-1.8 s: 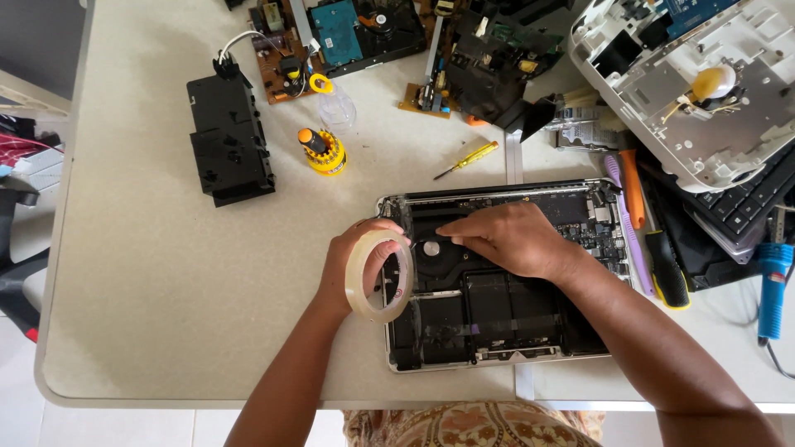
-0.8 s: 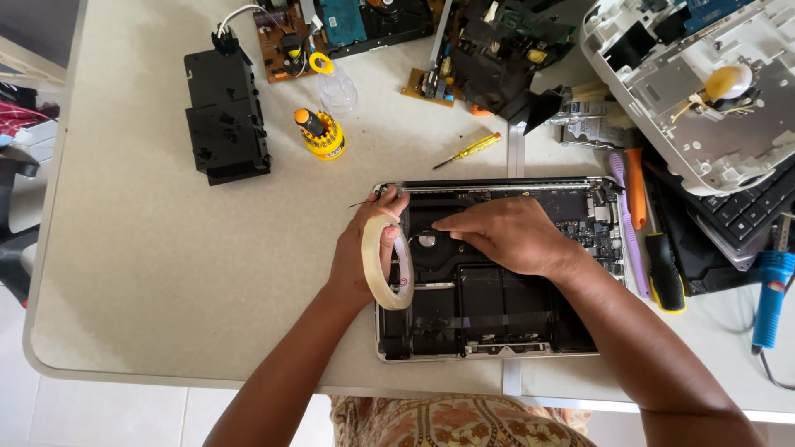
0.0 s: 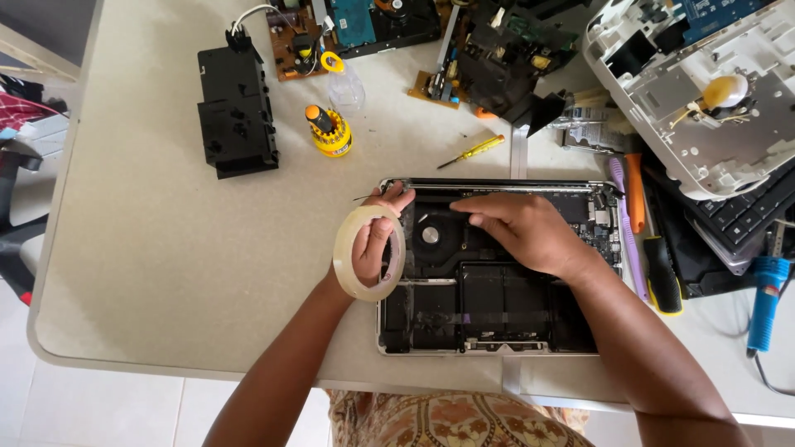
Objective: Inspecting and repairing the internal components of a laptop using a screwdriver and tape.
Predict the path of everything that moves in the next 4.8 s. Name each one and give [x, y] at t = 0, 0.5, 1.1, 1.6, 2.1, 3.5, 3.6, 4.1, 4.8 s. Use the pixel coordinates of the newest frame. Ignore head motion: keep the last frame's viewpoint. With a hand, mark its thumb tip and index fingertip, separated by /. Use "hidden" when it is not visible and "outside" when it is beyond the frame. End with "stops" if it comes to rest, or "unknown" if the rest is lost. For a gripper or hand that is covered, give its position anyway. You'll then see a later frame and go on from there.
roll of clear tape: [369, 253] [374, 256] [371, 250] [369, 248] [375, 251] [342, 240] [332, 235] [322, 221] [264, 212]
black curved tweezers: hidden hidden hidden hidden hidden [408, 177] [407, 177] [397, 182] [491, 185]
left hand: [385, 216]/[401, 218] [398, 222]/[412, 220] [393, 220]/[409, 225] [389, 216]/[402, 228] [398, 216]/[404, 224] [372, 219]/[389, 230] [359, 212]/[381, 219] [342, 195]/[365, 199] [238, 217]/[222, 217]
right hand: [470, 217]/[450, 204] [457, 227]/[439, 220] [455, 240]/[435, 232] [455, 233]/[437, 226] [456, 240]/[435, 232] [409, 236]/[415, 167] [406, 236]/[414, 169] [407, 254]/[410, 177] [587, 221]/[580, 191]

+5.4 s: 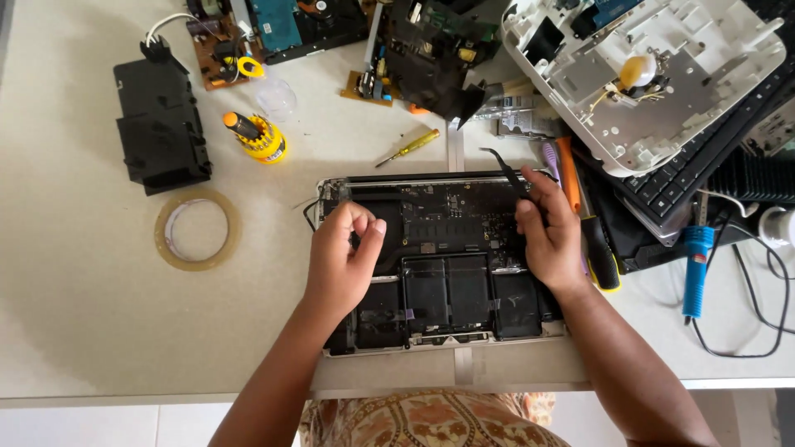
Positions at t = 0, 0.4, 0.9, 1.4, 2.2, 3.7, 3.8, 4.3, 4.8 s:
small yellow screwdriver: [410, 148] [410, 148] [410, 148] [416, 126] [365, 150] [375, 165] [372, 170] [386, 173] [389, 178]
black curved tweezers: [512, 178] [533, 188] [552, 193] [552, 197] [511, 158] [515, 174] stops
left hand: [381, 222]/[365, 241] [399, 216]/[391, 218] [383, 157]/[403, 102] [425, 130]/[416, 117] [371, 153]/[361, 146] [384, 169]/[370, 162] [388, 177]/[370, 168] [400, 180]/[397, 168] [402, 183]/[399, 170]
right hand: [525, 202]/[525, 172] [528, 221]/[532, 189] [563, 190]/[543, 175] [512, 207]/[514, 194] [494, 170]/[512, 152] [487, 175]/[501, 167] [484, 176]/[497, 169] stops

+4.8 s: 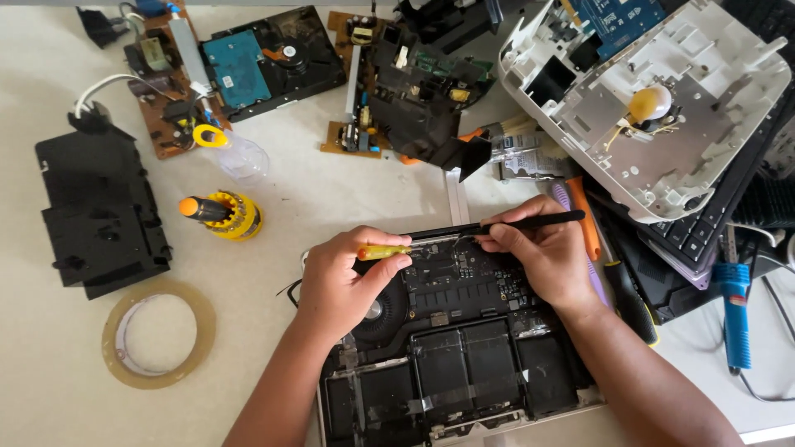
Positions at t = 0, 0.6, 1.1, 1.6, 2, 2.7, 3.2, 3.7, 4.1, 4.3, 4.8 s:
black curved tweezers: [528, 222] [527, 226] [535, 228] [531, 225] [527, 247] [528, 253] [521, 272] [529, 236] [539, 244] [529, 246] [485, 235]
right hand: [495, 227]/[505, 222] [493, 230]/[502, 227] [494, 233]/[510, 226] [493, 230]/[506, 224] [482, 244]/[499, 239] [480, 247]/[497, 245] [474, 259]/[484, 261] [488, 244]/[503, 237] [504, 243]/[517, 236] [498, 250]/[499, 244] [478, 234]/[477, 227]

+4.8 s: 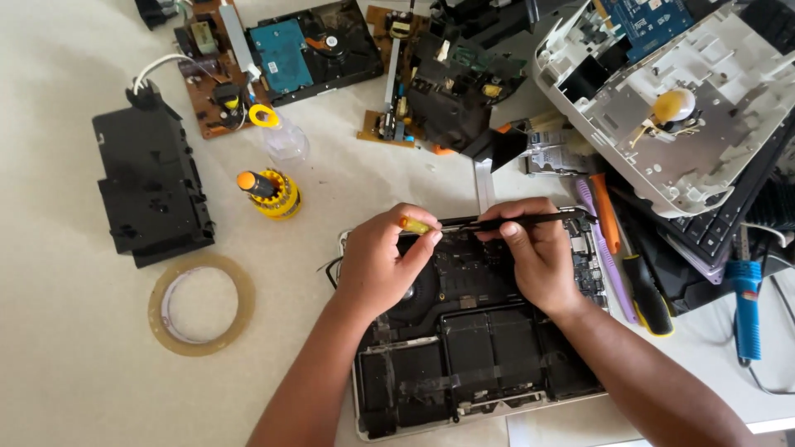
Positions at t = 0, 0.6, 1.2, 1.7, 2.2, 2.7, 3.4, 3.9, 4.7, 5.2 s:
black curved tweezers: [515, 221] [519, 225] [521, 221] [523, 224] [513, 227] [517, 227] [514, 233] [507, 229] [480, 189] [566, 222]
right hand: [509, 220]/[508, 214] [506, 226]/[504, 221] [505, 229]/[507, 221] [506, 226]/[503, 223] [500, 228]/[499, 225] [504, 228]/[502, 226] [493, 232]/[496, 230] [493, 231]/[494, 229] [473, 215]/[453, 208] [570, 220]/[549, 220]

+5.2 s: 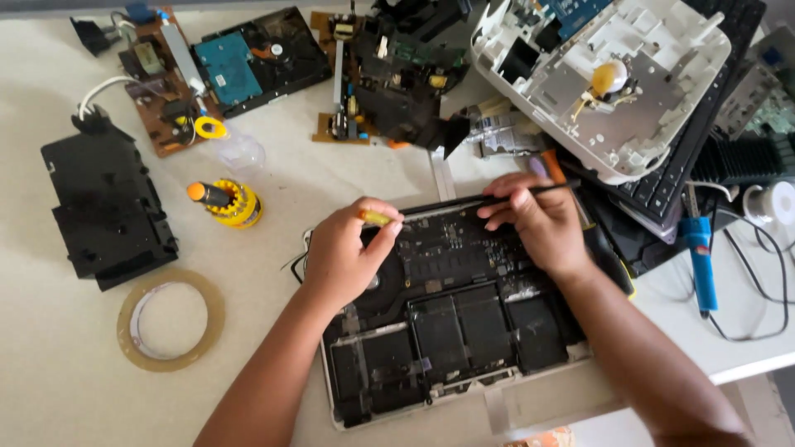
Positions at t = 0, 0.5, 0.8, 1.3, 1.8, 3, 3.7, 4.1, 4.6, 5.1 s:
small yellow screwdriver: [381, 220] [384, 221] [385, 221] [384, 220] [382, 217] [352, 201] [361, 201] [376, 199] [385, 205] [389, 207]
black curved tweezers: [515, 194] [527, 200] [525, 202] [523, 200] [523, 198] [523, 197] [528, 192] [519, 186] [516, 181] [484, 189]
left hand: [396, 224]/[394, 216] [400, 224]/[399, 214] [401, 226]/[399, 216] [401, 226]/[400, 216] [397, 220]/[398, 211] [360, 209]/[371, 201] [374, 210]/[374, 217] [375, 212]/[378, 216] [387, 218]/[380, 219] [394, 221]/[386, 222]
right hand: [518, 191]/[501, 195] [508, 207]/[498, 206] [504, 208]/[493, 209] [501, 206]/[492, 208] [506, 206]/[504, 191] [520, 195]/[517, 182] [537, 195]/[521, 185] [564, 183]/[518, 160] [559, 177]/[532, 162] [525, 182]/[519, 164]

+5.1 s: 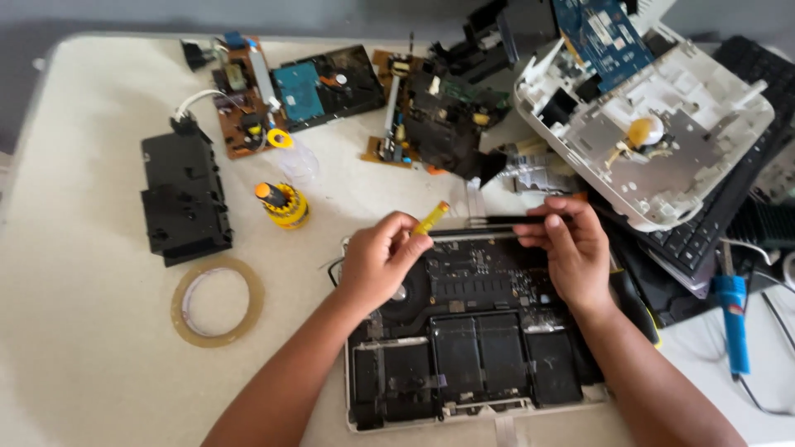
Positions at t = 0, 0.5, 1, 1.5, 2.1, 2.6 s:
small yellow screwdriver: [426, 223] [426, 225] [437, 240] [443, 250] [443, 245] [449, 245]
black curved tweezers: [515, 220] [486, 200] stops
left hand: [429, 237]/[421, 237] [427, 235]/[420, 235] [439, 251]/[427, 246] [443, 261]/[433, 250] [429, 256]/[432, 248] [433, 256]/[440, 243]
right hand: [556, 217]/[552, 200] [548, 220]/[551, 199] [538, 226]/[532, 218] [525, 231]/[524, 224] [522, 233]/[518, 226] [520, 237]/[518, 230]

